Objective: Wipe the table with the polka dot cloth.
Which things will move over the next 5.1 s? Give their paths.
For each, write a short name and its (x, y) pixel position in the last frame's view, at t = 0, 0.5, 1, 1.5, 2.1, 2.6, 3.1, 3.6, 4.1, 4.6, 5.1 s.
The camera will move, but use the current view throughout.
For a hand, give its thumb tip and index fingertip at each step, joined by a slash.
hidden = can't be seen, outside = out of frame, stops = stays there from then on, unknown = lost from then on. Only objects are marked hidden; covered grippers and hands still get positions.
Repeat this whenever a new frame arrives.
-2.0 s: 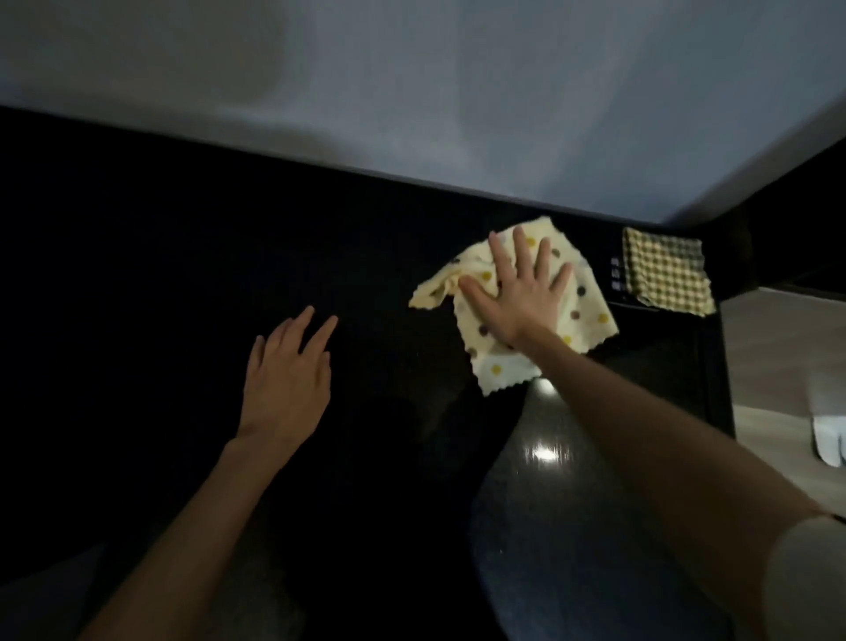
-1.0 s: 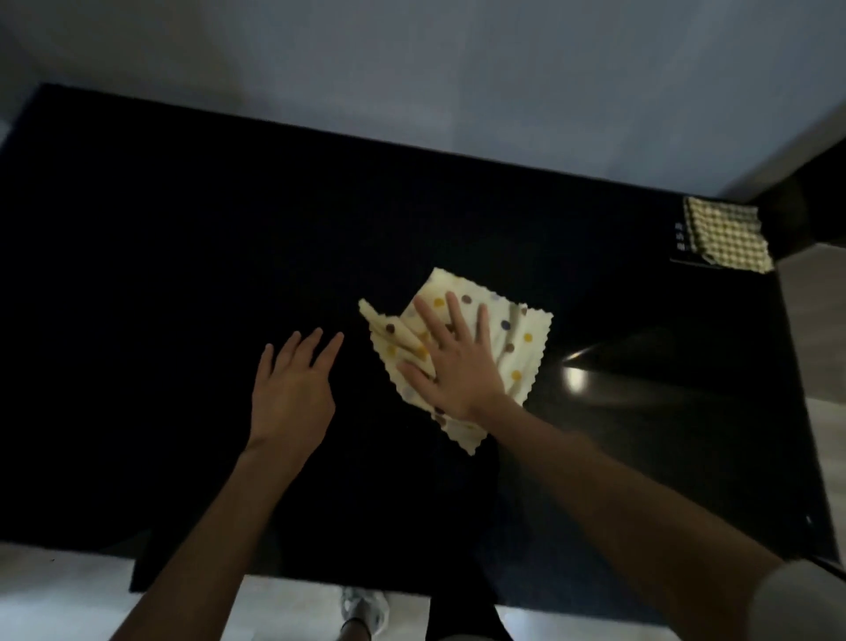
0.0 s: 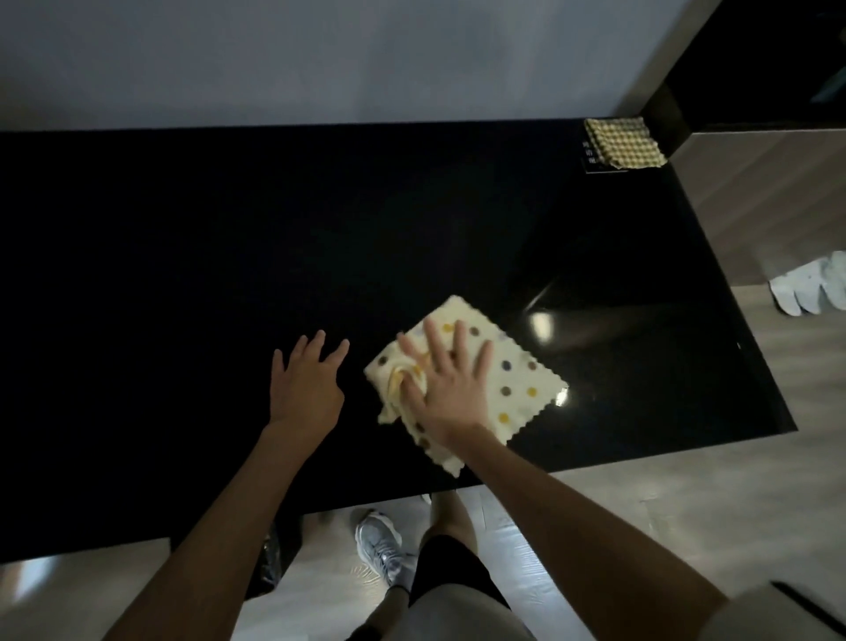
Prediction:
cream polka dot cloth: (461, 381) (583, 384) (507, 200) (367, 160) (339, 368) (460, 402) (357, 444) (423, 348) (357, 174) (274, 187) (240, 388)
left hand: (331, 375)/(343, 328) (332, 358)/(343, 317) (327, 262)/(319, 232) (264, 266)/(261, 232) (195, 379)/(206, 333) (217, 386)/(229, 341) (210, 394)/(231, 345) (208, 361)/(216, 313) (192, 283)/(191, 254) (177, 283)/(180, 242) (122, 419)/(122, 369)
right hand: (406, 374)/(407, 331) (536, 358)/(558, 321) (454, 181)/(475, 154) (314, 159)/(317, 128) (282, 393)/(277, 344) (420, 393)/(437, 350) (307, 481)/(291, 430) (361, 329)/(393, 285) (295, 157)/(329, 126) (219, 200)/(222, 166) (173, 411)/(186, 359)

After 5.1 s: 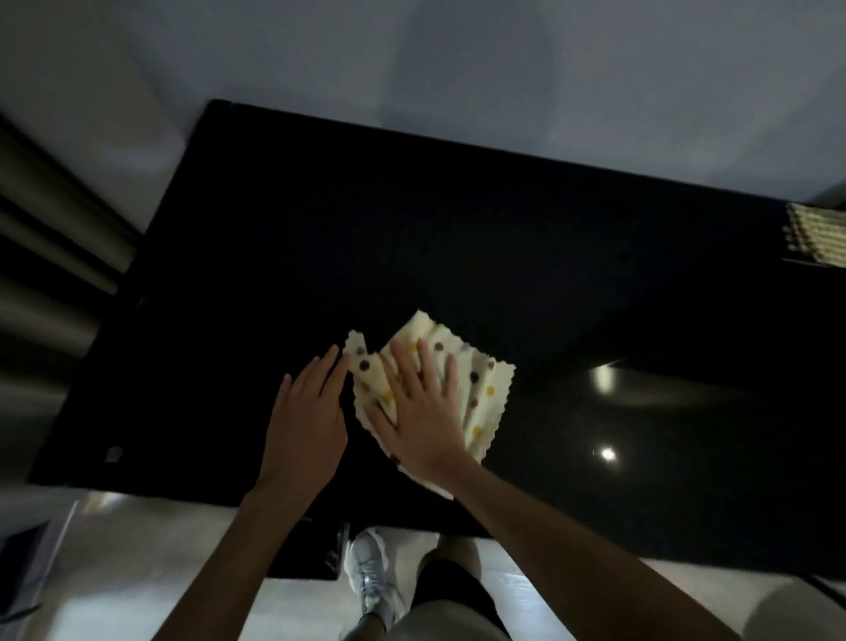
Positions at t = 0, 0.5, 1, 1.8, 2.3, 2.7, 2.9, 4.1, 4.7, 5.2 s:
cream polka dot cloth: (431, 397) (428, 442) (461, 478) (453, 323) (466, 199) (368, 167) (286, 195) (338, 150) (192, 219) (105, 421)
left hand: (335, 401)/(342, 353) (408, 442)/(407, 397) (453, 514)/(454, 463) (435, 309)/(428, 278) (435, 168)/(440, 143) (275, 221)/(274, 197) (236, 255)/(228, 229) (207, 250)/(208, 216) (116, 332)/(110, 312) (2, 558)/(19, 487)
right hand: (371, 403)/(385, 355) (424, 426)/(430, 379) (500, 484)/(513, 438) (453, 298)/(458, 263) (462, 166)/(473, 137) (328, 144)/(339, 115) (245, 189)/(240, 159) (312, 142)/(312, 115) (176, 234)/(158, 213) (94, 450)/(60, 421)

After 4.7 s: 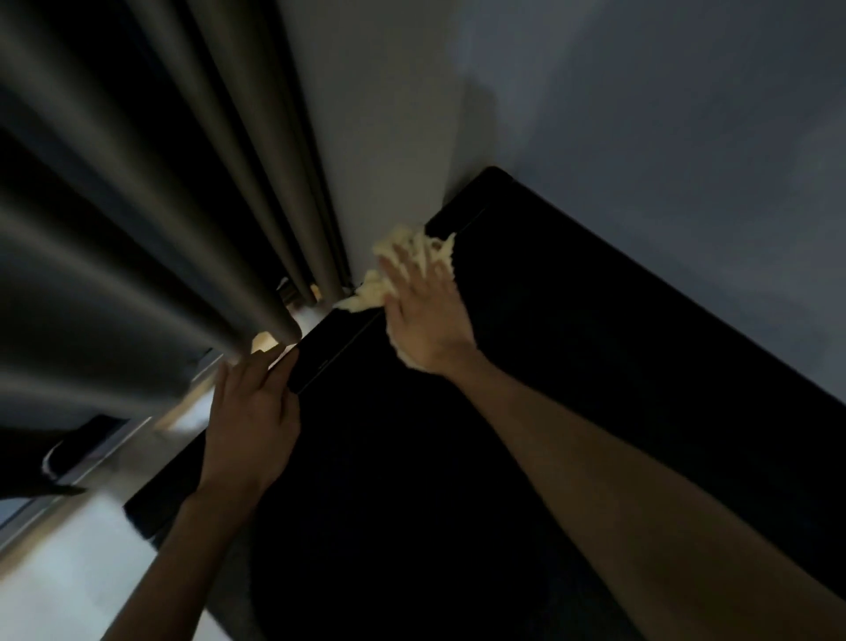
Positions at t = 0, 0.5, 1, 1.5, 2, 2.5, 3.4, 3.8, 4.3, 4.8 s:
cream polka dot cloth: (414, 289) (223, 486) (230, 574) (461, 329) (523, 237) (256, 447) (528, 350) (586, 295) (357, 583) outside
left hand: (286, 394)/(291, 356) (54, 606)/(114, 521) (142, 579)/(168, 504) (269, 441)/(272, 377) (264, 435)/(272, 379) (118, 520)/(141, 450) (309, 515)/(273, 457) (306, 506)/(266, 450) outside/(230, 557) outside/(380, 566)
right hand: (392, 302)/(385, 266) (196, 521)/(187, 459) (214, 615)/(191, 567) (447, 344)/(437, 304) (500, 230)/(518, 202) (230, 484)/(212, 430) (501, 372)/(501, 327) (558, 299)/(577, 266) (314, 639)/(303, 566) outside

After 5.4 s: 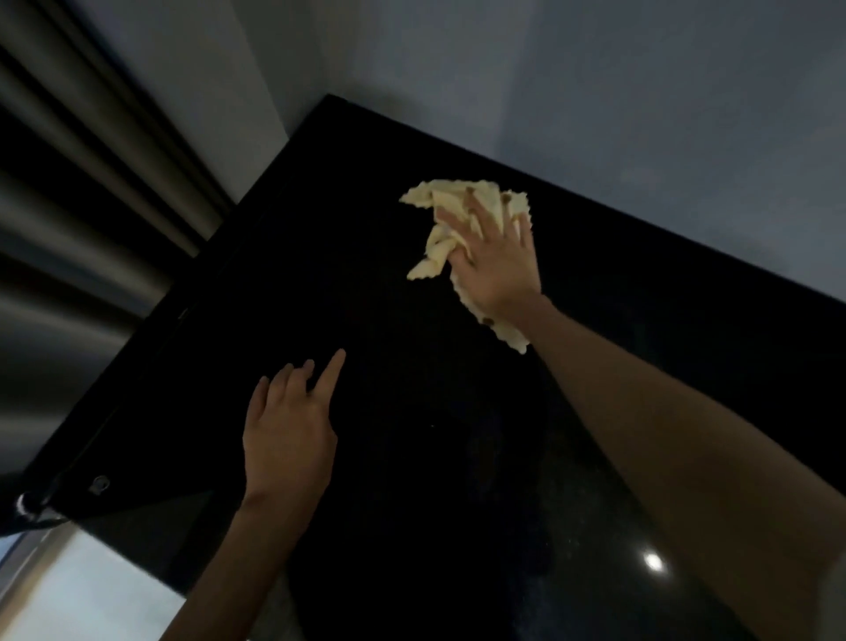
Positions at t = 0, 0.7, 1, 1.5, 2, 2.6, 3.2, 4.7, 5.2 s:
cream polka dot cloth: (478, 248) (470, 372) (371, 568) (463, 572) (606, 271) (606, 414) outside (353, 632) (86, 471)
left hand: (316, 426)/(327, 356) (295, 443)/(306, 371) (258, 525)/(278, 450) (347, 488)/(375, 420) (441, 399)/(475, 353) (441, 461)/(480, 408) outside/(481, 626) (148, 637)/(172, 560) outside
right hand: (454, 247)/(446, 210) (428, 386)/(424, 333) (334, 598)/(322, 534) (434, 582)/(423, 516) (578, 266)/(575, 228) (561, 412)/(571, 362) outside outside/(317, 575) (20, 503)/(47, 441)

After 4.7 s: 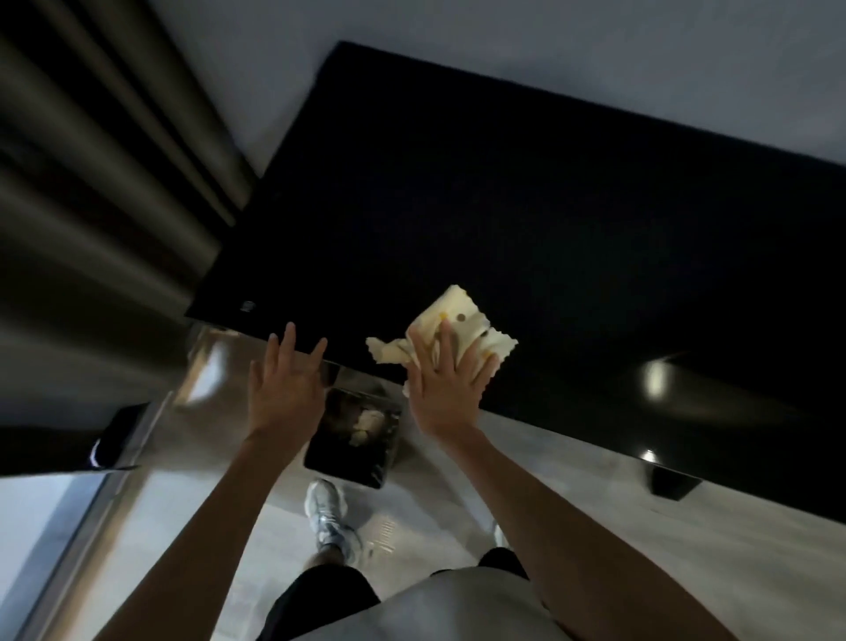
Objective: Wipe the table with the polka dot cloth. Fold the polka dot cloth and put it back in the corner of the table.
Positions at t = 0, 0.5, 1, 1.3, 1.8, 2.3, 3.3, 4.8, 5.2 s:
cream polka dot cloth: (449, 345) (247, 289) (316, 336) (330, 348) (349, 368) (433, 400) (654, 478) (825, 346) (828, 345)
left hand: (315, 377)/(319, 332) (159, 349)/(167, 311) (233, 348)/(248, 314) (313, 364)/(314, 315) (332, 377)/(340, 348) (355, 348)/(358, 366) (556, 383)/(542, 375) (775, 304)/(770, 288) (762, 303)/(762, 298)
right hand: (414, 362)/(418, 325) (211, 308)/(211, 279) (327, 374)/(300, 331) (367, 365)/(359, 334) (356, 341)/(352, 301) (548, 389)/(532, 373) (823, 547)/outside outside outside

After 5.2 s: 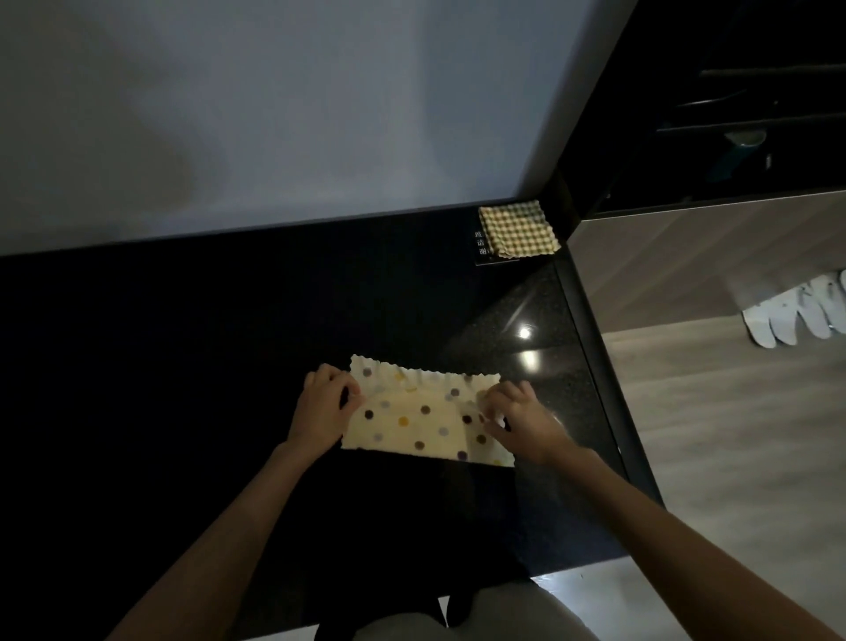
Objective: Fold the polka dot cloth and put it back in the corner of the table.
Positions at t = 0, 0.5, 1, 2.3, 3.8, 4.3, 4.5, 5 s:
cream polka dot cloth: (424, 414) (425, 399) (424, 400) (417, 421) (447, 381) (453, 399) (454, 401) (455, 260)
left hand: (361, 397)/(359, 393) (359, 359)/(358, 354) (413, 440)/(415, 411) (390, 450)/(380, 419) (428, 420)/(434, 405) (424, 395)/(402, 395) (431, 385)/(417, 390) (429, 243)/(418, 242)
right hand: (483, 420)/(486, 413) (491, 374)/(498, 378) (493, 421)/(508, 420) (455, 405)/(454, 387) (495, 398)/(497, 387) (471, 373)/(483, 367) (465, 374)/(470, 368) (467, 245)/(477, 239)

